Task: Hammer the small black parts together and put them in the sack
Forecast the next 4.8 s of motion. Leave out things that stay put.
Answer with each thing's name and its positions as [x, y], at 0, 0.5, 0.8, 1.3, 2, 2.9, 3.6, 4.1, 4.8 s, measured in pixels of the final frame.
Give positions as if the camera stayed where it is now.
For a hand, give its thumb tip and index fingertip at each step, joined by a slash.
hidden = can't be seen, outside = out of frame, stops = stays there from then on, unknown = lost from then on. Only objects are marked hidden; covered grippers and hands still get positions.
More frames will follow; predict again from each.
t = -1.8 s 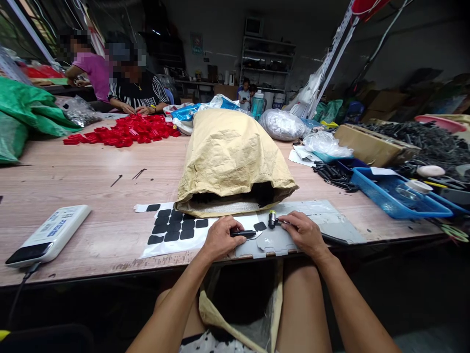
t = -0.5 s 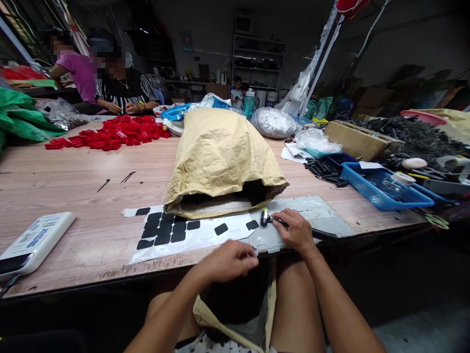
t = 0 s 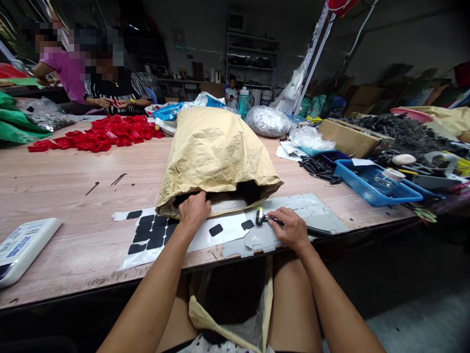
small hammer with black handle: [275, 220] [274, 219] [275, 219] [274, 218] [247, 232] [268, 220] stops
slim black plastic part: hidden hidden [236, 229] [236, 232] [231, 232] [235, 233] [262, 302] hidden hidden
left hand: [209, 202]/[206, 199] [209, 206]/[206, 203] [233, 232]/[232, 227] [233, 236]/[233, 231] [232, 237]/[231, 234] [230, 237]/[231, 231] [253, 308]/[256, 296] [243, 292]/[243, 289] [211, 204]/[205, 206]
right hand: [272, 220]/[268, 217] [271, 220]/[268, 217] [271, 220]/[268, 217] [273, 218]/[265, 212] [251, 233]/[239, 226] [268, 221]/[262, 217] stops

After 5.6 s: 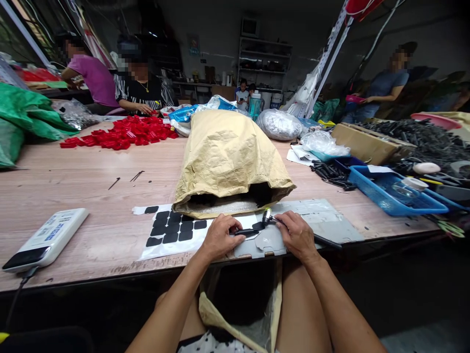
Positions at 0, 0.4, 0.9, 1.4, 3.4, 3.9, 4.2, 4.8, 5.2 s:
small hammer with black handle: [278, 222] [264, 229] [266, 229] [278, 224] stops
left hand: [242, 237]/[241, 232] [240, 239]/[240, 233] [240, 239]/[241, 234] [239, 239]/[240, 233] [244, 288]/[245, 276] [256, 208]/[255, 207] [261, 197]/[254, 199] [238, 234]/[235, 232] [240, 237]/[239, 233]
right hand: [280, 222]/[275, 218] [265, 232]/[256, 222] [267, 234]/[256, 224] [278, 224]/[270, 216] stops

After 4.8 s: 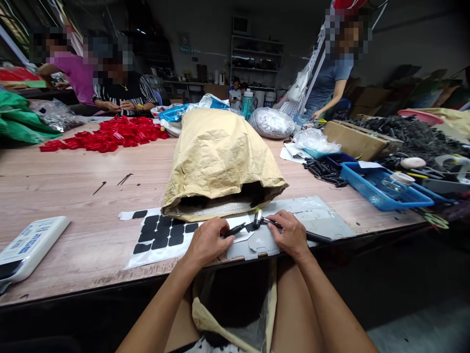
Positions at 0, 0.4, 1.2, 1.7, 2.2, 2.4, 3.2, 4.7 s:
small hammer with black handle: [272, 223] [271, 222] [252, 233] [272, 224] [275, 223] stops
left hand: [230, 236]/[227, 234] [233, 239]/[232, 234] [233, 240]/[232, 236] [232, 241]/[230, 236] [234, 242]/[232, 236] [236, 245]/[235, 240] unknown
right hand: [271, 224]/[267, 219] [272, 222]/[265, 217] [256, 238]/[243, 228] [272, 225]/[264, 217] [274, 223]/[269, 219] stops

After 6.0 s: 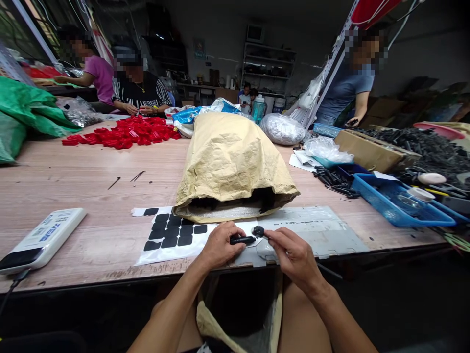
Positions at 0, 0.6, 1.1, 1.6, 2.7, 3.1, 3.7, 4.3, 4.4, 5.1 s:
small hammer with black handle: [270, 238] [285, 226] [286, 227] [286, 228] [286, 228] [286, 227] [286, 227] [285, 227] [287, 224] [265, 238]
slim black plastic part: hidden hidden hidden hidden hidden hidden [235, 216] [245, 238] stops
left hand: [242, 244]/[246, 239] [247, 244]/[247, 240] [249, 305]/[253, 300] unknown
right hand: [276, 240]/[264, 230] [284, 228]/[278, 222] [284, 228]/[278, 223] [283, 227]/[279, 223] [284, 228]/[278, 223] [283, 228]/[278, 223] [284, 228]/[279, 223] [285, 227]/[279, 222] [287, 226]/[279, 219] [267, 246]/[255, 233]

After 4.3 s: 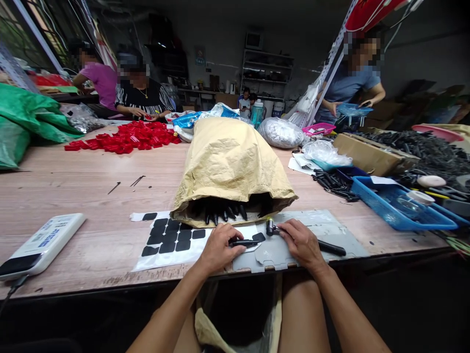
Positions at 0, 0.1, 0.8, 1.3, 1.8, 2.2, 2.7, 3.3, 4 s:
small hammer with black handle: [284, 231] [286, 229] [261, 244] [264, 245] [282, 233] [284, 234] stops
slim black plastic part: [243, 243] [244, 245] [243, 247] [244, 247] [244, 247] [258, 268] hidden hidden hidden
left hand: [244, 248]/[244, 242] [244, 250]/[244, 244] [240, 252]/[242, 247] [239, 252]/[242, 247] [240, 254]/[241, 246] [253, 276]/[256, 270] unknown
right hand: [284, 232]/[278, 227] [286, 231]/[278, 224] [265, 251]/[253, 238] [267, 253]/[255, 239] [283, 231]/[276, 226] stops

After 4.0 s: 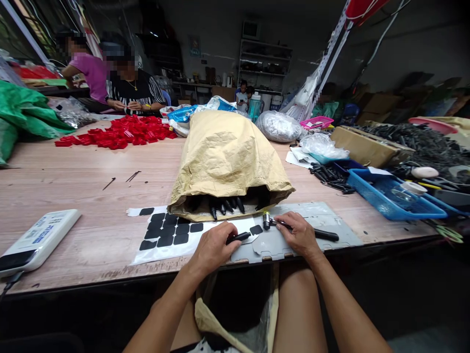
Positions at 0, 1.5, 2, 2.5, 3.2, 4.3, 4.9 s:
small hammer with black handle: [283, 224] [263, 235] [293, 229] [293, 229] [293, 229] [281, 223] [282, 224]
left hand: [238, 241]/[237, 238] [238, 243]/[240, 237] [240, 239]/[242, 234] [238, 239]/[242, 236] [238, 237]/[241, 235] [248, 300]/[250, 300] [219, 210]/[213, 212]
right hand: [280, 225]/[275, 220] [267, 236]/[256, 228] [262, 234]/[258, 222] [248, 240]/[246, 237] [249, 242]/[248, 233] [279, 223]/[278, 219] [279, 223]/[278, 219]

